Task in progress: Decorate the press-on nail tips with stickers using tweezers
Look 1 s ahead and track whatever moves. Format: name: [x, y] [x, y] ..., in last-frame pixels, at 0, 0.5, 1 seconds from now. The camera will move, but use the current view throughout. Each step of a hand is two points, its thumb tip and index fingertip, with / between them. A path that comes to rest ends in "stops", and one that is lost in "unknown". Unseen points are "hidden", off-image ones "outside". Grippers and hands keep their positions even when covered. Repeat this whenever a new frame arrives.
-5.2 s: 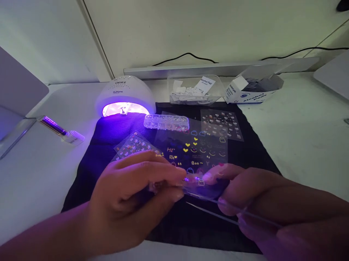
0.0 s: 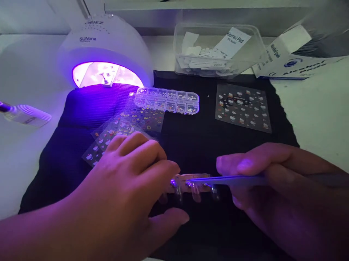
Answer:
left hand: [180, 195]/[176, 181] [176, 195]/[169, 196] [176, 195]/[169, 196]

